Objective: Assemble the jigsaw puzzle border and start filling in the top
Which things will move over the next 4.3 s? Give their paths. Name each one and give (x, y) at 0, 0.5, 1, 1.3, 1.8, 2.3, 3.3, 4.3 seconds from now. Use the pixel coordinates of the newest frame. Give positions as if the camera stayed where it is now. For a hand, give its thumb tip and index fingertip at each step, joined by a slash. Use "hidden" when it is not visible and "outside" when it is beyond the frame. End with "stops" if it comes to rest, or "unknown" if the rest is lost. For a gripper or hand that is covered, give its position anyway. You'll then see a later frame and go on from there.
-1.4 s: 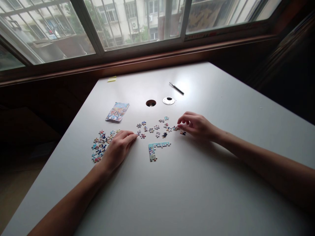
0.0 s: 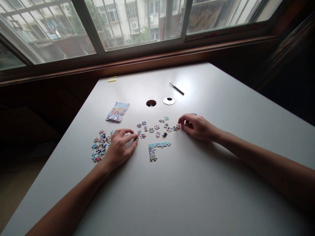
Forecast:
left hand: (136, 141)/(138, 137) (132, 138)/(136, 138) (130, 137)/(134, 137) (132, 136)/(134, 135) (136, 142)/(136, 132) (135, 142)/(136, 132) (135, 146)/(144, 139) (133, 141)/(136, 137)

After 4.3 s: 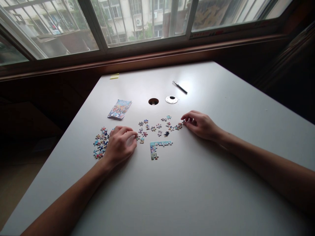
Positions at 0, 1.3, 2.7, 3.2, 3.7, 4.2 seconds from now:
left hand: (135, 139)/(138, 135) (136, 138)/(137, 136) (137, 142)/(144, 141) (137, 142)/(141, 143) stops
right hand: (185, 123)/(182, 121) (185, 123)/(182, 122) (182, 132)/(179, 130) (185, 124)/(181, 124) (185, 124)/(181, 125) (183, 125)/(179, 123)

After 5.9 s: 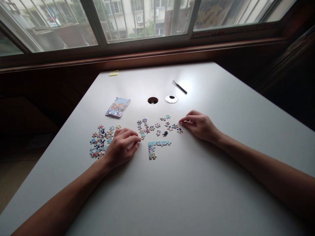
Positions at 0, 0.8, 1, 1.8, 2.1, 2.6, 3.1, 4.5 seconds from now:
small pastel multicolored jigsaw piece: (163, 119) (163, 119) (163, 119) (163, 119) (163, 119) (163, 119) (151, 139) (155, 170)
left hand: (137, 141)/(141, 143) (138, 142)/(141, 143) (138, 142)/(142, 144) (138, 143)/(141, 145) (138, 143)/(142, 144) (155, 126)/(159, 126) (152, 139)/(155, 138) (152, 172)/(153, 170)
right hand: (183, 123)/(180, 123) (183, 123)/(180, 124) (182, 124)/(179, 124) (184, 123)/(180, 123) (185, 124)/(180, 123) (184, 125)/(180, 123) (185, 125)/(180, 124) (177, 144)/(174, 147)

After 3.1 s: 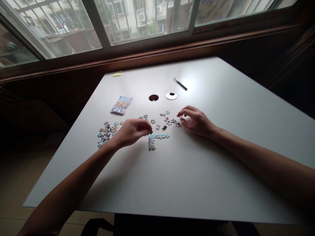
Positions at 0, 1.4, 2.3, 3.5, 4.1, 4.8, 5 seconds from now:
small pastel multicolored jigsaw piece: (151, 132) (154, 159) (153, 154) stops
left hand: (151, 131)/(153, 131) (151, 160)/(152, 158) (150, 156)/(153, 156) (149, 153)/(154, 154) (149, 158)/(154, 156) (145, 153)/(149, 153) (147, 154)/(150, 152)
right hand: (183, 119)/(178, 118) (174, 136)/(171, 139) (169, 155)/(155, 147) (170, 157)/(154, 148) (168, 156)/(157, 147) (170, 157)/(155, 149) (170, 157)/(155, 149)

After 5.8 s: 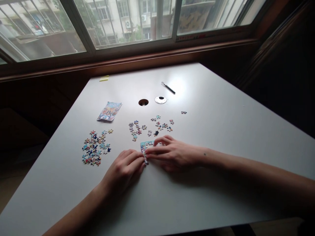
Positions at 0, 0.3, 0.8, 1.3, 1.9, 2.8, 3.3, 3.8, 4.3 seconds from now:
small pastel multicolored jigsaw piece: (146, 162) (146, 161) (146, 159) (147, 161) (145, 162) (144, 157) (144, 155) (143, 155) (146, 155)

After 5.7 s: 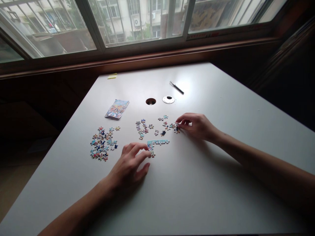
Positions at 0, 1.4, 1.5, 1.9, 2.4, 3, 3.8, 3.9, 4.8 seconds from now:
small pale blue patterned jigsaw piece: (151, 127) (151, 127) (151, 127) (151, 127) (151, 127) (151, 126) (151, 161) stops
left hand: (147, 162)/(151, 157) (140, 155)/(144, 156) (136, 151)/(140, 149) (136, 147)/(141, 147) (136, 149)/(141, 149) (151, 129)/(149, 128) (147, 162)/(149, 161) (148, 162)/(150, 161) (149, 161)/(152, 158)
right hand: (179, 125)/(177, 124) (180, 130)/(178, 128) (179, 130)/(177, 128) (179, 130)/(178, 128) (179, 130)/(177, 128) (178, 129)/(177, 127) (168, 167)/(151, 157) stops

